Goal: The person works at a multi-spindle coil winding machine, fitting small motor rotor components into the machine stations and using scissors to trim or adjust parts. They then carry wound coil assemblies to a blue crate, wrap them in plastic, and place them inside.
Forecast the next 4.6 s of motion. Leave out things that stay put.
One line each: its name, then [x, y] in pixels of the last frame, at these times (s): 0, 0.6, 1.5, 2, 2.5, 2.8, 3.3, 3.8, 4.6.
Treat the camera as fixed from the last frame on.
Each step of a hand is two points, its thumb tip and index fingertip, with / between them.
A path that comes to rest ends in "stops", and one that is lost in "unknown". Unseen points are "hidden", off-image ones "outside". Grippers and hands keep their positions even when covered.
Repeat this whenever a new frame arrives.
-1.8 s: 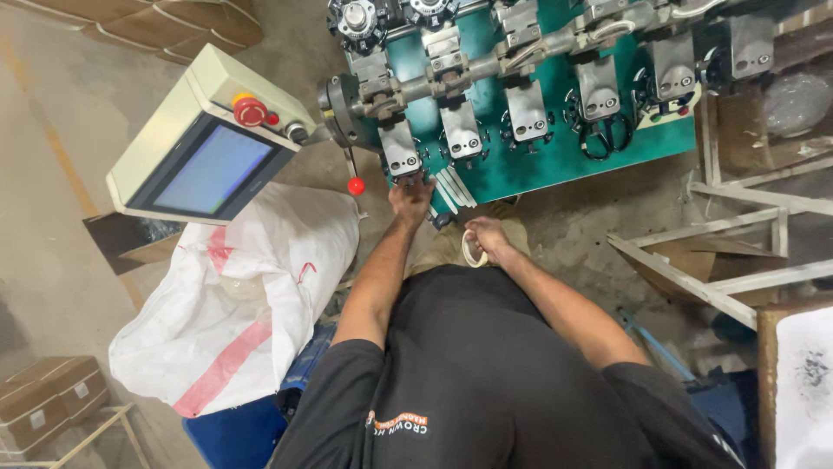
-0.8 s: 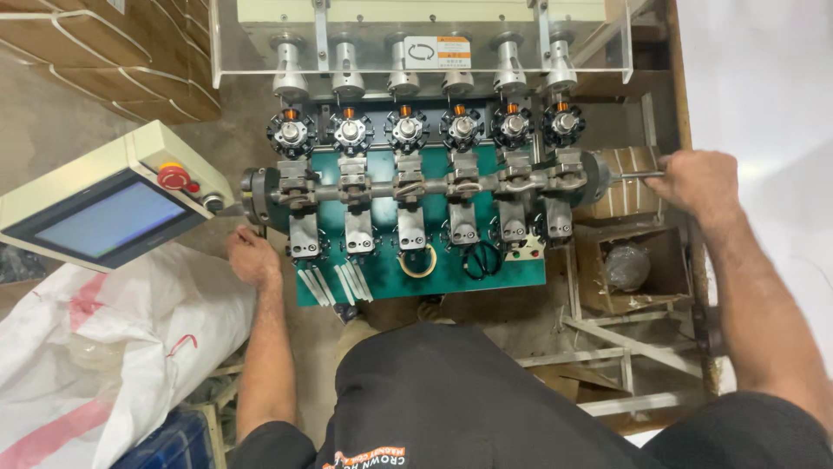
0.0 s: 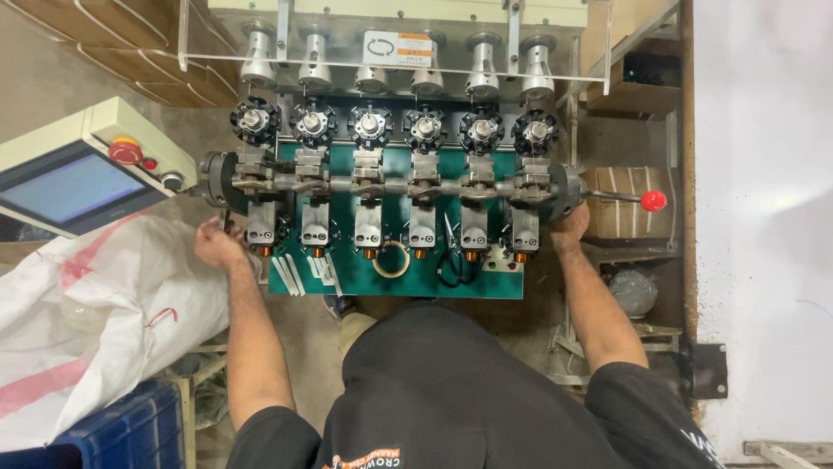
masking tape roll: [391, 259] [391, 259] [398, 266] [325, 302] [329, 318] [323, 330] [327, 327] [316, 329] [313, 322]
left hand: [203, 213]/[214, 206] [262, 246]/[233, 281] [325, 310]/[340, 285] [316, 266]/[335, 283] [340, 314]/[339, 314] [320, 268]/[318, 266] [322, 270]/[316, 260] [312, 262]/[312, 256] [321, 313]/[311, 313]
right hand: [547, 186]/[553, 170] [488, 265]/[509, 272] [384, 284]/[386, 262] [332, 318]/[336, 309] [332, 324]/[337, 309] [321, 301]/[326, 304] [327, 296]/[324, 295] [321, 300]/[321, 301] [319, 312]/[311, 299]

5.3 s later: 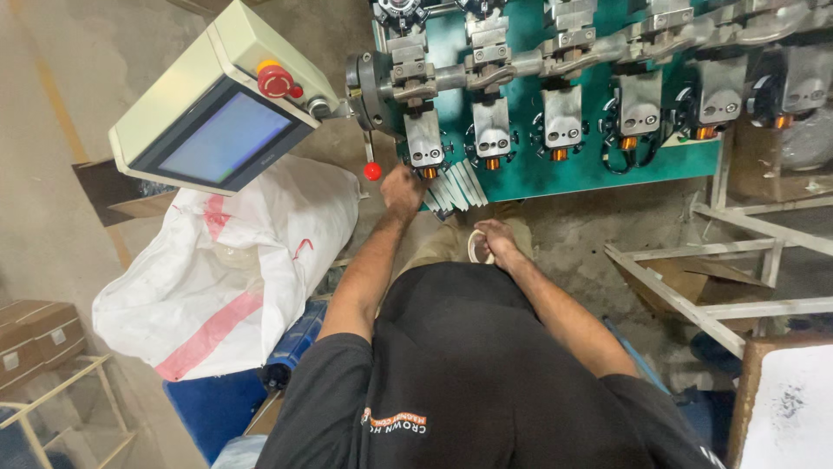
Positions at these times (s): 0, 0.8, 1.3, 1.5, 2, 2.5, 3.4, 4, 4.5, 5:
masking tape roll: [479, 248] [523, 131] stops
black-handled scissors: [630, 150] [630, 149] [645, 232] outside outside outside outside outside outside outside
left hand: [430, 170]/[423, 161] [369, 237]/[364, 244] [509, 202]/[502, 203] [624, 193]/[620, 188] outside outside outside outside outside outside
right hand: [474, 219]/[471, 219] [606, 152]/[631, 140] [634, 254]/[645, 255] [832, 196]/[832, 172] outside outside [797, 3]/outside outside [731, 17]/outside [738, 32]/[740, 5]

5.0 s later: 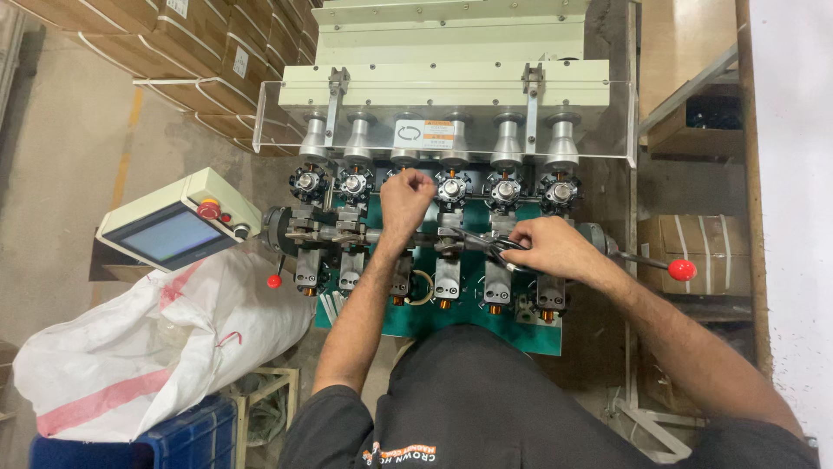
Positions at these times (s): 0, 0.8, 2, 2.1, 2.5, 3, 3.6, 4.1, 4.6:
black-handled scissors: [495, 245] [426, 228] [373, 231] [370, 234] [395, 238] [345, 224] [342, 236] [437, 353] [498, 319]
left hand: [428, 186]/[427, 184] [403, 189]/[401, 190] [365, 197]/[363, 195] [369, 183]/[371, 182] [353, 214]/[360, 206] [317, 198]/[314, 198] [304, 197]/[309, 193] [287, 200]/[294, 190] [305, 270]/[308, 263]
right hand: [506, 258]/[518, 243] [434, 238]/[447, 224] [384, 242]/[400, 229] [382, 246]/[400, 233] [412, 253]/[429, 242] [359, 238]/[374, 218] [357, 249]/[376, 240] [459, 362]/[454, 354] [488, 316]/[501, 320]

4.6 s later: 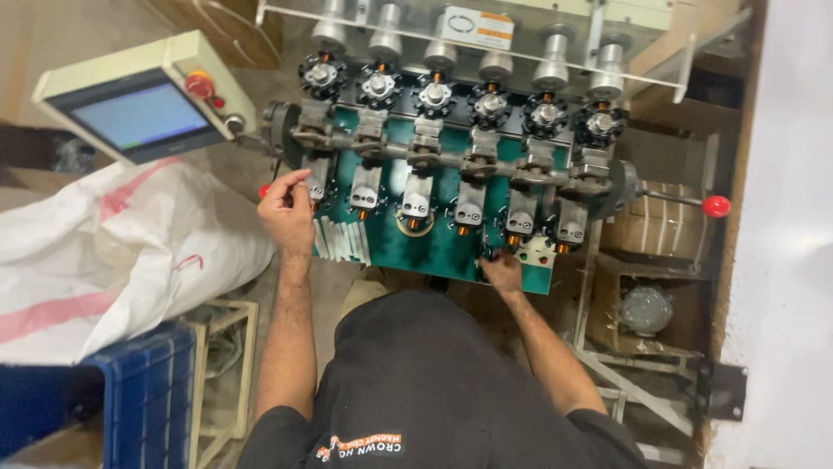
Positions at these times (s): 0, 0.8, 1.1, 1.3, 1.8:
black-handled scissors: [488, 258] [475, 246] stops
black rotor with copper coil: [315, 199] [306, 197] [314, 225] [332, 241] [362, 250]
left hand: [302, 182]/[306, 174] [302, 152]/[324, 161] [325, 189]/[334, 197] [358, 247]/[355, 236] [372, 240]/[376, 241]
right hand: [477, 255]/[488, 260] [348, 185]/[328, 197] [347, 198]/[326, 223] [345, 215]/[353, 221] [400, 249]/[397, 246]

